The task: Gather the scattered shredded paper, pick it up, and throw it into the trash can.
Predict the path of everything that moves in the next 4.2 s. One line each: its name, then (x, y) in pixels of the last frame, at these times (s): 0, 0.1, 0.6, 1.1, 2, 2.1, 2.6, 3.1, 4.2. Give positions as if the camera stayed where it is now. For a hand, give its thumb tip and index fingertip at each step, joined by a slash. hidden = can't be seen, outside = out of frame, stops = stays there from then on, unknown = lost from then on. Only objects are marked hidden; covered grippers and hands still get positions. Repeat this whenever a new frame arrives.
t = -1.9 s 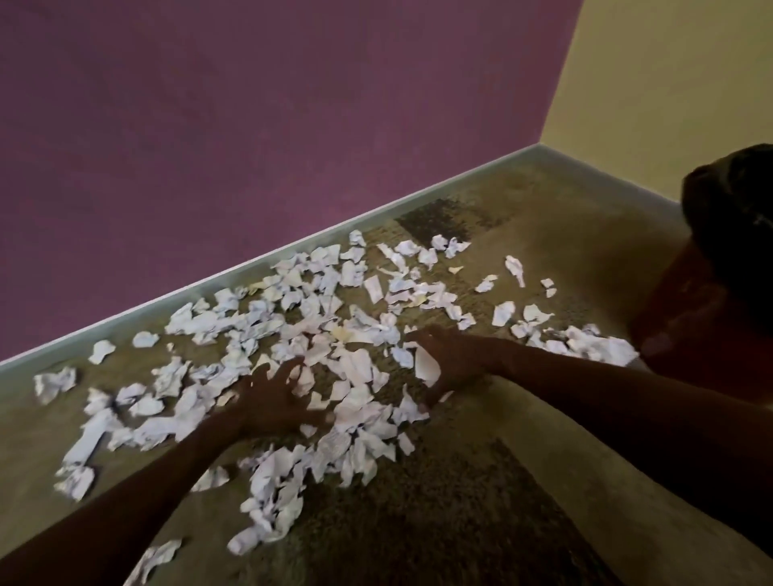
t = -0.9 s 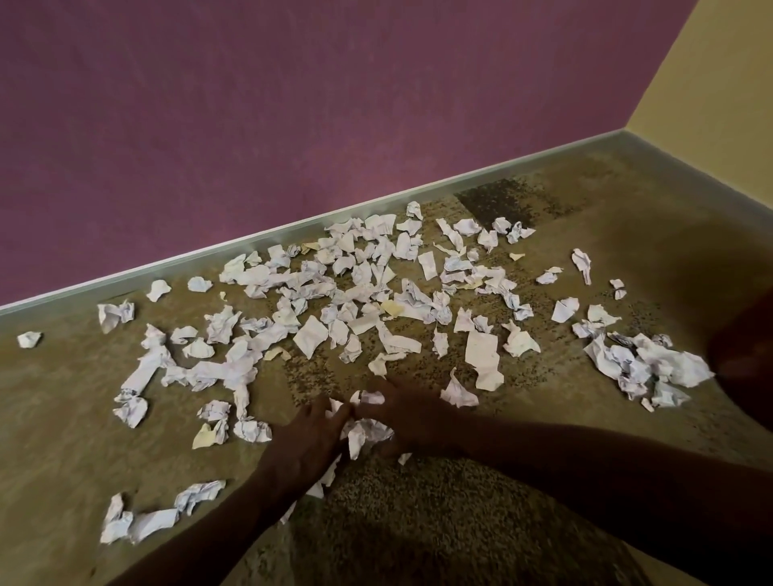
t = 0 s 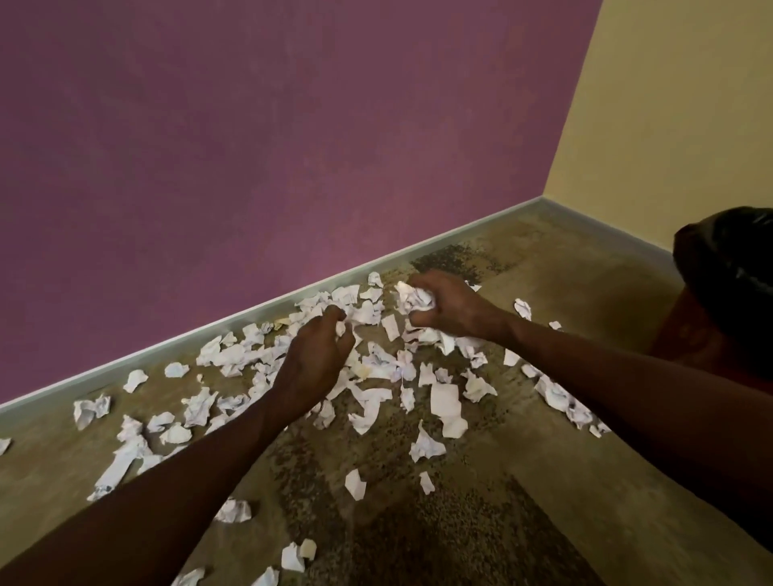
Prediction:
handful of white paper scraps: (414, 298) (432, 278) (628, 204) outside hidden hidden hidden hidden hidden
handful of white paper scraps: (341, 327) (353, 304) (514, 216) outside hidden hidden hidden hidden hidden
small bunch of paper scraps: hidden hidden hidden hidden hidden hidden (438, 446) (416, 452) (420, 471)
small bunch of paper scraps: (290, 559) (290, 559) (290, 559) (290, 559) (290, 559) (290, 559) (290, 559) (290, 559) (297, 477)
left hand: (351, 323)/(346, 319) (364, 298)/(359, 295) (513, 217)/(506, 212) outside outside (769, 210)/(767, 209) (454, 326)/(457, 324) (324, 519)/(307, 456) (312, 465)/(302, 490)
right hand: (408, 317)/(407, 281) (422, 297)/(423, 263) (602, 224)/(612, 213) outside outside outside (524, 307)/(522, 313) (429, 498)/(402, 426) (416, 492)/(406, 460)

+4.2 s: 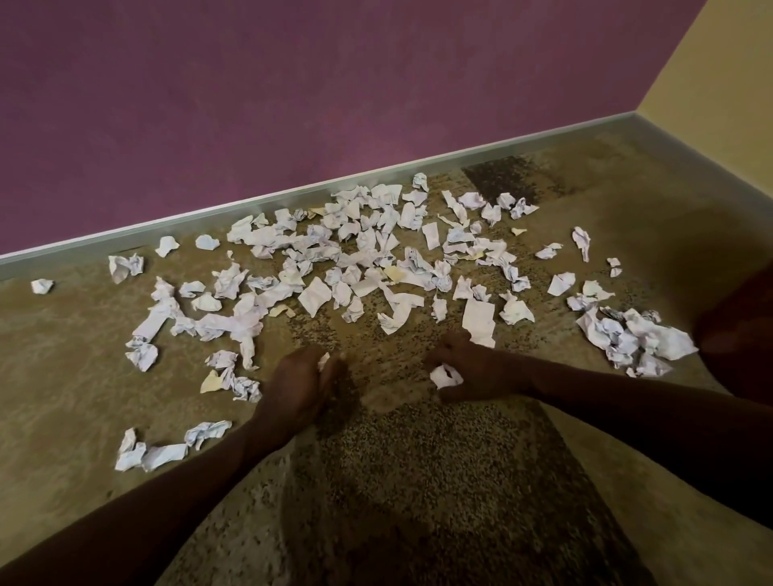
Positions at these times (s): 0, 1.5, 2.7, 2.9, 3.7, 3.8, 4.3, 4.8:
small bunch of paper scraps: (446, 377) (471, 331) (619, 293) (627, 281) outside outside hidden hidden
small bunch of paper scraps: (322, 361) (441, 341) (472, 346) (504, 329) outside outside hidden hidden
left hand: (338, 353)/(327, 373) (450, 345)/(433, 362) (481, 336)/(473, 330) (512, 322)/(497, 319) outside outside outside (674, 209)/(674, 223)
right hand: (436, 396)/(429, 366) (485, 345)/(485, 345) (598, 325)/(595, 329) (606, 316)/(604, 319) outside outside outside (764, 183)/(758, 177)

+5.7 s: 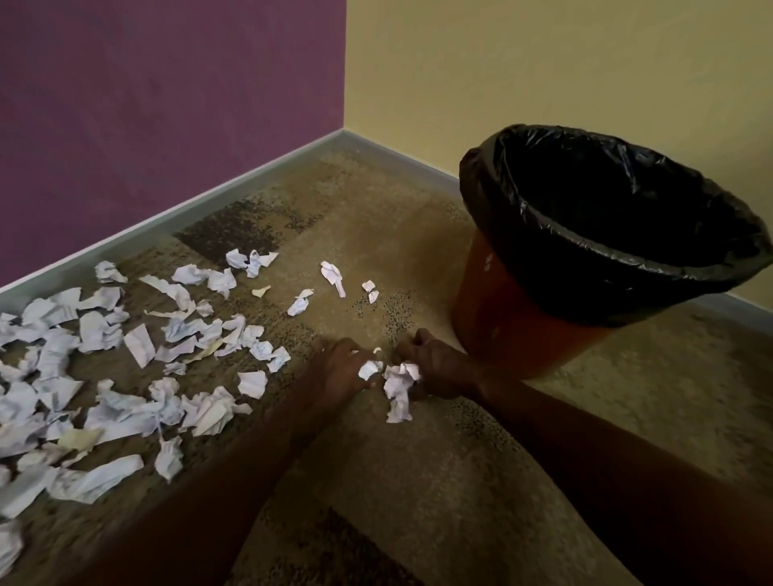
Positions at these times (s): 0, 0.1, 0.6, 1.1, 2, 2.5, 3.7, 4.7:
clump of crumpled white paper scraps: (391, 379) (390, 382) (378, 314) (552, 98) hidden hidden hidden hidden
few small paper scraps: (333, 283) (333, 283) (333, 283) (333, 283) (333, 283) (333, 283) (333, 283) (361, 340)
left hand: (375, 378)/(374, 355) (364, 378)/(367, 354) (360, 301)/(350, 298) (488, 119)/(488, 108) (470, 173)/(460, 155) (339, 392)/(330, 331) (297, 335)/(300, 360) (300, 343)/(303, 358)
right hand: (408, 399)/(397, 358) (409, 392)/(400, 361) (412, 330)/(422, 325) (512, 138)/(547, 154) (597, 135)/(568, 117) (409, 401)/(374, 339) (343, 301)/(379, 273) (368, 342)/(355, 345)

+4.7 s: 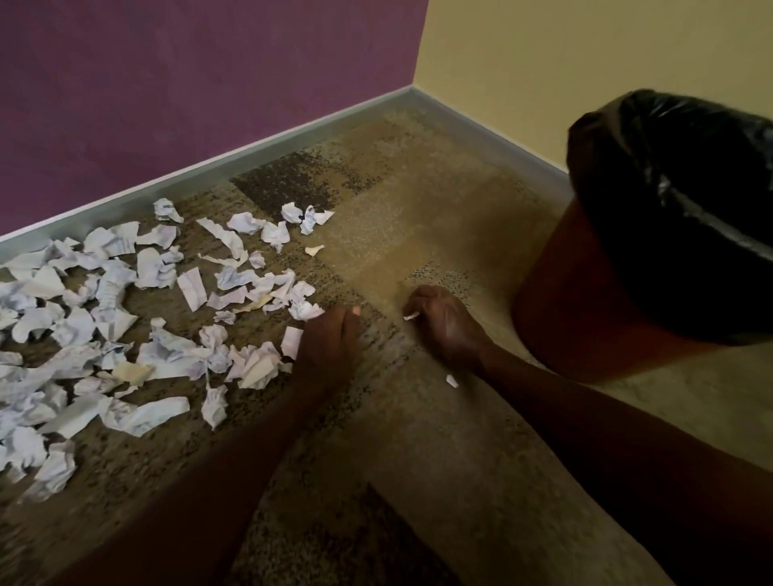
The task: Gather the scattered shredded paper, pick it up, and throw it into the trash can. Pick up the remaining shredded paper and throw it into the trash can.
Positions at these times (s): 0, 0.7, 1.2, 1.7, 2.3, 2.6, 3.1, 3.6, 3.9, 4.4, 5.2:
few small paper scraps: (413, 315) (459, 384) (421, 355) (563, 220) hidden hidden hidden hidden hidden hidden hidden
left hand: (352, 309)/(353, 325) (350, 341)/(367, 380) (417, 335)/(437, 348) outside/(653, 160) outside/(738, 11) (638, 27)/(565, 82) (244, 292)/(307, 297) outside outside outside outside
right hand: (420, 318)/(406, 320) (455, 379)/(460, 404) (414, 346)/(401, 351) (570, 141)/(548, 168) outside outside/(732, 78) (332, 188)/(333, 234) (24, 497)/(20, 466) outside outside outside

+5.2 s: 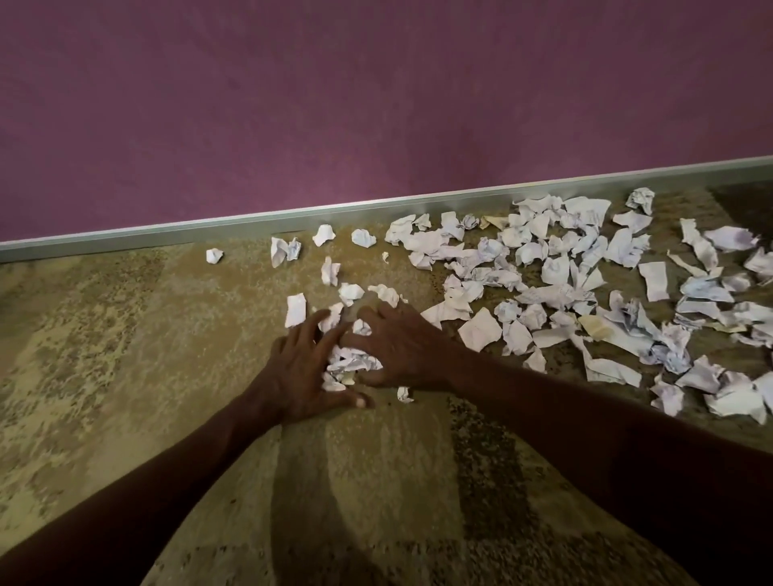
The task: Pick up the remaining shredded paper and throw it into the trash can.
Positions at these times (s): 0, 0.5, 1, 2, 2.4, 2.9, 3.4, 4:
wad of white and yellow paper scraps: (339, 365) (320, 320) (447, 146) hidden hidden hidden hidden hidden
wad of white paper scraps: (364, 338) (401, 274) (560, 95) hidden hidden hidden hidden hidden
left hand: (365, 396)/(347, 317) (326, 329)/(314, 306) (445, 162)/(436, 169) unknown
right hand: (356, 375)/(344, 335) (396, 295)/(399, 273) (541, 110)/(548, 98) unknown

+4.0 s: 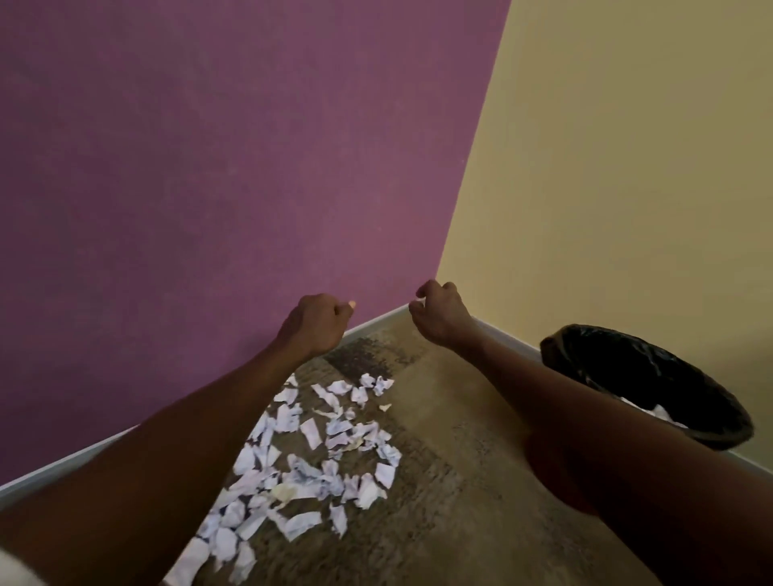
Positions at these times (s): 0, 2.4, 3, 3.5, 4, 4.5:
loose white paper scraps: hidden outside outside outside (16, 526) (105, 489)
loose white paper scraps: outside outside outside outside (123, 559) (140, 543)
left hand: (351, 300)/(333, 331) outside outside outside (59, 507)/(4, 506) (119, 487)/(102, 480)
right hand: (418, 301)/(425, 296) outside outside outside outside/(107, 569) outside/(120, 551)

